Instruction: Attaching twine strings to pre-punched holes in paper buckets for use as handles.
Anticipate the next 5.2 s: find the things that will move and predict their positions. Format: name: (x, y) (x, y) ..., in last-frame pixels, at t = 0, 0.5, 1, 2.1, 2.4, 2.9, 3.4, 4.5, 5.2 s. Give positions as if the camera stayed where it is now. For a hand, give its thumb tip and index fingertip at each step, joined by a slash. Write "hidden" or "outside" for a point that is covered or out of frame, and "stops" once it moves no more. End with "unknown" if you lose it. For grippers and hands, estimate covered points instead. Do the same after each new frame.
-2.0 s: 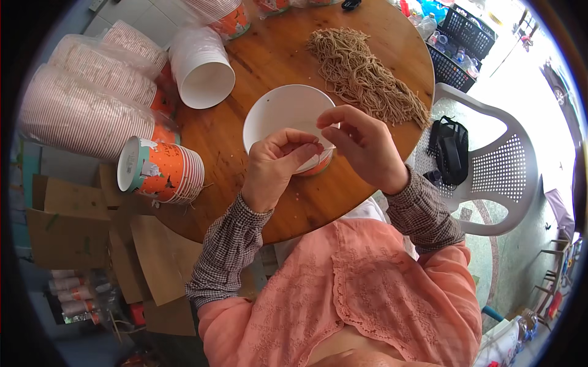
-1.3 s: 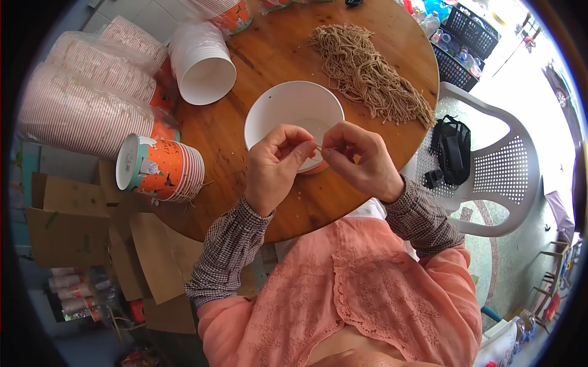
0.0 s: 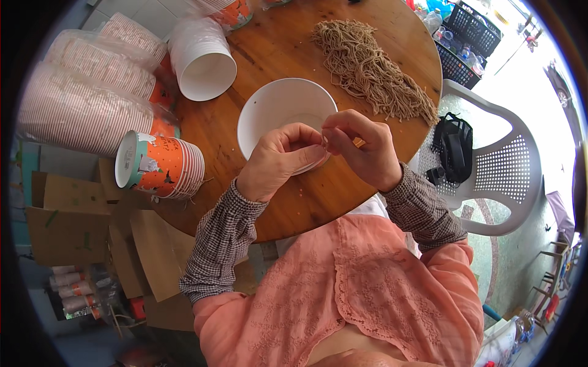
orange paper bucket with white inside: (286, 113) (286, 113) (286, 113) (286, 113) (286, 113) (286, 113) (286, 113) (286, 113) (289, 125)
piece of twine: (325, 142) (328, 142) (330, 140) (318, 128) (304, 139) (297, 141) (298, 158) (343, 94) (312, 95)
left hand: (321, 148)/(325, 140) (314, 154)/(312, 149) (329, 143)/(328, 131) (260, 161)/(260, 145) (310, 162)/(330, 146) (329, 180)/(327, 179) (302, 164)/(311, 176) (353, 179)/(353, 166) (257, 171)/(260, 160)
right hand: (332, 132)/(330, 128) (342, 127)/(344, 121) (337, 131)/(338, 123) (395, 102)/(374, 94) (356, 107)/(336, 104) (350, 164)/(341, 157) (337, 176)/(338, 174) (377, 30)/(366, 38) (383, 64)/(376, 66)

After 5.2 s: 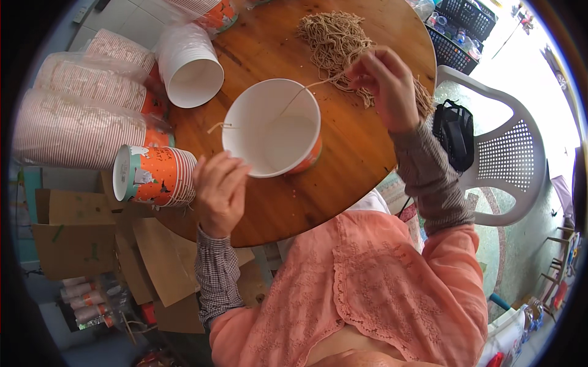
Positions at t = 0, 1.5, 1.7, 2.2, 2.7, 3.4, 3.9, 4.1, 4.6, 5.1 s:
orange paper bucket with white inside: (273, 128) (270, 120) (272, 121) (267, 120) (260, 119) (259, 125) (276, 122) (276, 122) (276, 122) (285, 130)
piece of twine: (296, 94) (299, 99) (297, 107) (264, 123) (252, 118) (280, 136) (267, 120) (277, 124) (296, 149) (280, 134)
left hand: (246, 176)/(249, 165) (300, 155)/(301, 147) (300, 157)/(299, 151) (293, 153)/(286, 153) (271, 151)/(269, 145) (294, 161)/(292, 155) (292, 156)/(288, 154) (293, 157)/(290, 155) (287, 156)/(284, 156) (264, 154)/(280, 157)
right hand: (368, 55)/(361, 58) (321, 150)/(321, 142) (326, 122)/(325, 114) (302, 144)/(300, 138) (283, 149)/(280, 141) (280, 127)/(277, 119) (318, 173)/(312, 154) (317, 163)/(311, 154) (320, 141)/(321, 137) (314, 170)/(302, 163)

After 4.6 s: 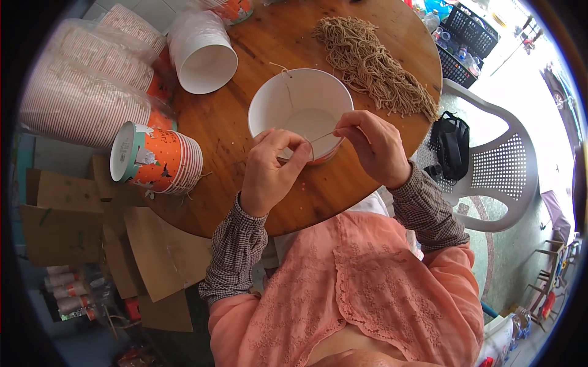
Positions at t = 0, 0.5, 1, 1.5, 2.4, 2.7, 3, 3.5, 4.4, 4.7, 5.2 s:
orange paper bucket with white inside: (300, 112) (313, 116) (327, 128) (299, 105) (295, 106) (288, 106) (285, 107) (282, 111) (279, 112) (271, 123) (303, 117)
piece of twine: (317, 139) (308, 120) (328, 111) (316, 90) (291, 134) (300, 95) (298, 103) (292, 139) (302, 91) (303, 149) (329, 125)
left hand: (306, 145)/(303, 146) (292, 137)/(306, 143) (315, 148)/(323, 146) (279, 126)/(285, 120) (281, 134)/(283, 128) (267, 133)/(279, 129) (268, 129)/(279, 125) (286, 141)/(286, 136) (300, 142)/(297, 136) (300, 156)/(295, 155) (299, 162)/(295, 160)
right hand: (343, 133)/(344, 128) (336, 159)/(328, 150) (330, 143)/(323, 130) (297, 132)/(302, 125) (300, 134)/(300, 128) (292, 138)/(289, 129) (287, 141)/(280, 127) (296, 127)/(295, 125) (297, 125)/(295, 115) (292, 111)/(290, 95) (362, 61)/(359, 62)

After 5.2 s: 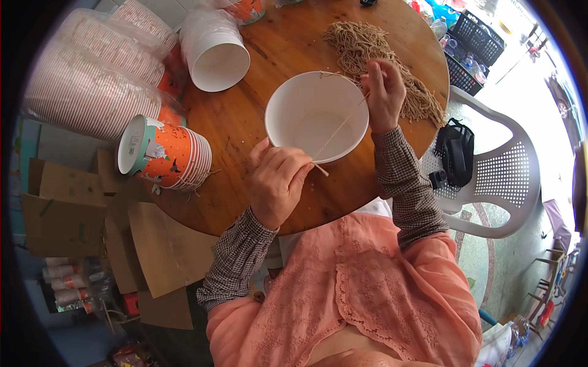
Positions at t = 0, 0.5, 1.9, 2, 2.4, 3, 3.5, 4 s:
orange paper bucket with white inside: (316, 117) (271, 96) (122, 154) (132, 156) (141, 163) (162, 159) (156, 154) (156, 154)
left hand: (310, 161)/(306, 160) (296, 121)/(290, 111) (129, 191)/(132, 186) (140, 192)/(143, 187) (152, 204)/(154, 197) (173, 199)/(160, 192) (210, 170)/(202, 158) (208, 90)/(201, 93)
right hand: (374, 66)/(370, 66) (336, 167)/(338, 162) (353, 154)/(352, 153) (354, 154)/(353, 153) (347, 152)/(347, 152) (221, 177)/(205, 144) (247, 77)/(251, 61) (246, 59)/(255, 56)

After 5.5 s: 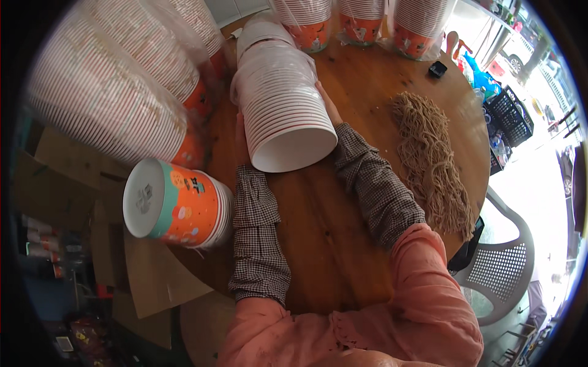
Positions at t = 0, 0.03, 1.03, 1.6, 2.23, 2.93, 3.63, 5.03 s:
orange paper bucket with white inside: (294, 149) (293, 153) (289, 165) (298, 170) (303, 173) stops
piece of twine: hidden hidden hidden hidden (388, 158) (373, 171) (380, 174) (386, 176)
left hand: (239, 114)/(254, 102) (232, 120)/(246, 107) (256, 174)/(247, 176) (264, 177)/(250, 166) (267, 196)/(240, 186) (316, 190)/(340, 206) (326, 200)/(326, 205) (330, 202)/(327, 195)
right hand: (319, 80)/(296, 88) (315, 83)/(294, 90) (327, 155)/(335, 154) (346, 187)/(346, 182) (368, 180)/(370, 183) (338, 212)/(344, 209) (346, 200)/(349, 198) (347, 197)/(347, 190)

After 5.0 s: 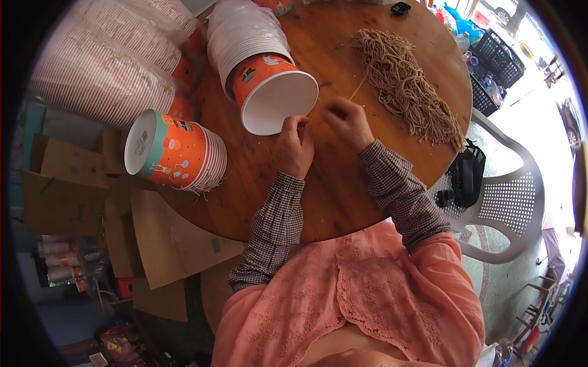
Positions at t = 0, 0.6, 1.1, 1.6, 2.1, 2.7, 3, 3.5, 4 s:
orange paper bucket with white inside: (274, 95) (278, 99) (282, 97) stops
left hand: (309, 123)/(305, 118) (310, 123)/(295, 110) (324, 126)/(309, 109) (312, 128)/(307, 113) (316, 138)/(310, 114) (303, 126)/(297, 118) (310, 132)/(301, 120) (311, 129)/(298, 110) (314, 130)/(301, 111)
right hand: (323, 114)/(322, 110) (324, 100)/(323, 101) (329, 107)/(328, 104) (318, 123)/(321, 118) (326, 116)/(327, 111) (329, 110)/(327, 108) (328, 110)/(325, 109) (313, 132)/(314, 125) (313, 133)/(315, 127)

